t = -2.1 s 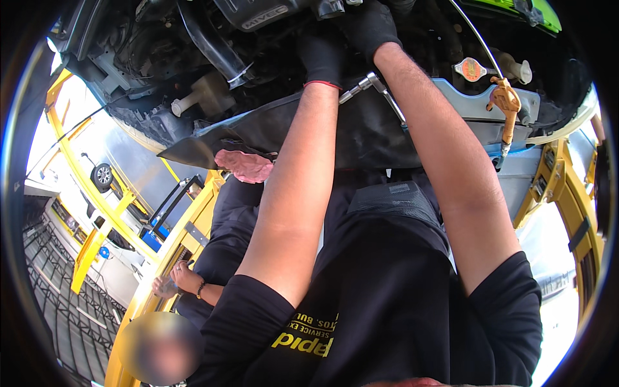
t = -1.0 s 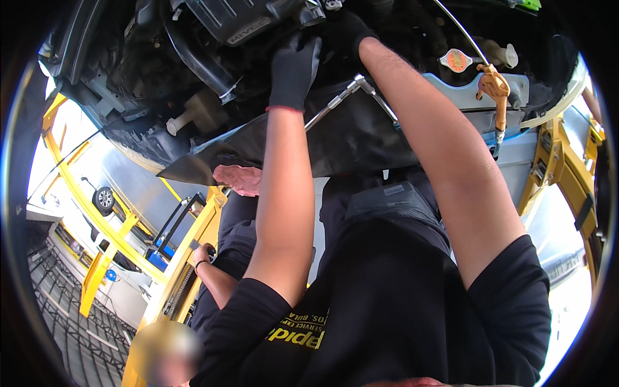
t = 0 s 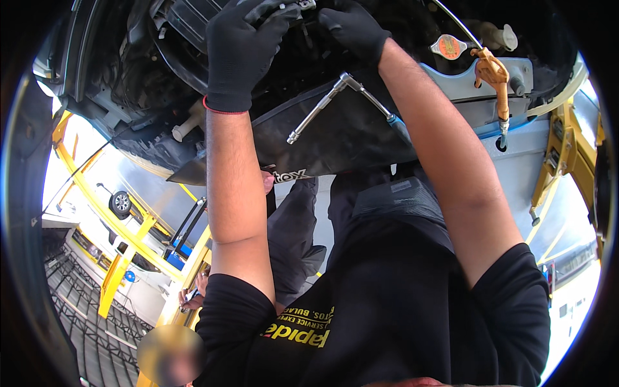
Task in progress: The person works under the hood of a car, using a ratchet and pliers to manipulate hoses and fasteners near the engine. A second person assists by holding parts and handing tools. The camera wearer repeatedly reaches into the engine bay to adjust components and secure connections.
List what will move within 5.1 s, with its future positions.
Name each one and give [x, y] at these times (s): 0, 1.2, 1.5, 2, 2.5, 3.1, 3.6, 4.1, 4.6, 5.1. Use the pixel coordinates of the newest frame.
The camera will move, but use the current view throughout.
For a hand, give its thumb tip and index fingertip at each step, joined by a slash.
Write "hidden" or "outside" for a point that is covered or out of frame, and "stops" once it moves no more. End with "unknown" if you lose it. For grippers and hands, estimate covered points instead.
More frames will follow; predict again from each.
long white zip tie: hidden [305, 15] [309, 16] [292, 11] [303, 18] [292, 18] [298, 17] [297, 17] [280, 11] [281, 1]
left hand: [296, 8]/outside [300, 8]/outside [307, 12]/outside [273, 15]/outside [283, 20]/[295, 3] [264, 5]/outside [270, 10]/outside [271, 8]/outside [253, 5]/outside outside
right hand: [312, 15]/[305, 18] [309, 30]/[301, 25] [309, 25]/[301, 18] [303, 21]/[300, 23] [308, 24]/[303, 26] [308, 28]/[301, 25] [308, 27]/[299, 22] [304, 17]/[293, 11] [308, 25]/[299, 8] [312, 24]/[303, 21]

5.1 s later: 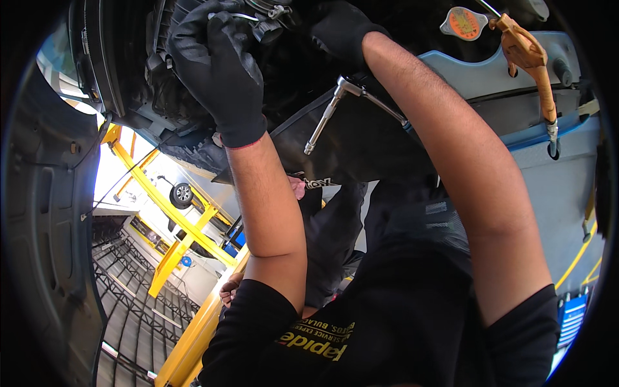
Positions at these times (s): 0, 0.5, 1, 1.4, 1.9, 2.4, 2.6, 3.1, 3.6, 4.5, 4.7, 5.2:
long white zip tie: [246, 17] [142, 92] [234, 108] [239, 118] [258, 161] [240, 131] [243, 118] [276, 125] [282, 124] [372, 133] [403, 81] outside
left hand: [207, 22]/[204, 13] [61, 297]/[47, 273] [163, 155]/[148, 147] [173, 161]/[168, 140] [206, 192]/[192, 171] [265, 109]/[267, 99] [284, 76]/[277, 69] [280, 62]/[268, 67] [273, 47]/[263, 56] [324, 58]/[309, 46] [332, 53]/[308, 45] [297, 51]/[293, 49]
right hand: [312, 24]/[306, 22] [331, 5]/[322, 5] [310, 98]/[292, 78] [295, 102]/[290, 99] [300, 159]/[293, 150] [328, 95]/[326, 85] [317, 51]/[317, 39] [342, 35]/[351, 18] [340, 34]/[351, 15] [350, 80]/[315, 67] [349, 48]/[328, 32] outside

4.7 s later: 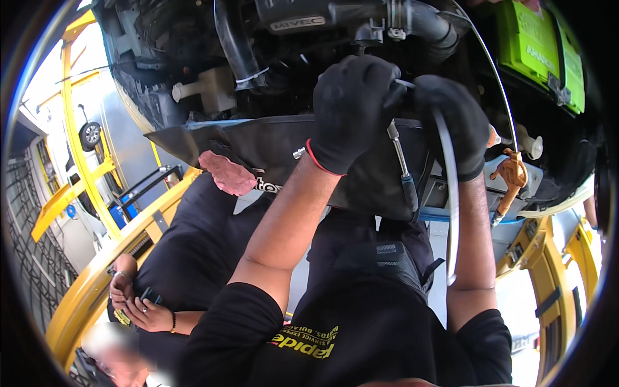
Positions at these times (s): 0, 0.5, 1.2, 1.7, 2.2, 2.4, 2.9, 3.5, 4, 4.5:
long white zip tie: [447, 150] [495, 89] [478, 73] [477, 75] [450, 93] [449, 90] [443, 80] [448, 78] [460, 72] [468, 63]
left hand: [399, 91]/[392, 72] [362, 64]/[354, 58] [367, 55]/[372, 52] [401, 60]/[402, 45] [405, 62]/[405, 47] [400, 64]/[400, 50] [353, 60]/[357, 50] [349, 55]/[347, 49] [343, 57]/[346, 50] [350, 49]/[349, 42]
right hand: [424, 103]/[429, 84] [481, 71]/[487, 60] [439, 45]/[446, 40] [431, 47]/[437, 39] [414, 48]/[417, 34] [412, 48]/[420, 36] [409, 44]/[417, 34] [369, 51]/[370, 43] [376, 59]/[382, 55] [374, 57]/[383, 54]

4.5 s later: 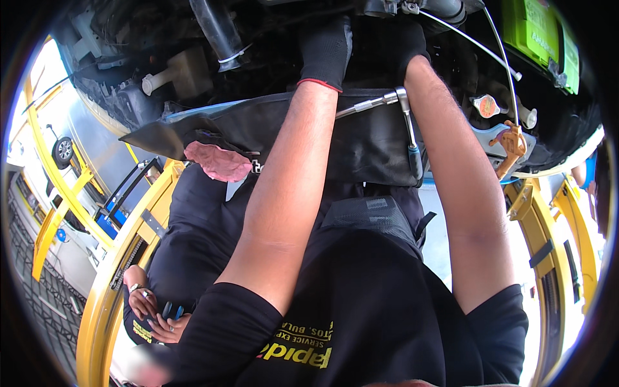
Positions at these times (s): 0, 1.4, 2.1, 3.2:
long white zip tie: [464, 36] [475, 43] [484, 42] [493, 38]
left hand: [340, 19]/[337, 11] [349, 26]/[350, 24] [353, 26]/[349, 21] [372, 28]/[366, 29]
right hand: [365, 26]/[374, 23] [378, 32]/[379, 25] [399, 29]/[393, 20] [399, 27]/[397, 20]

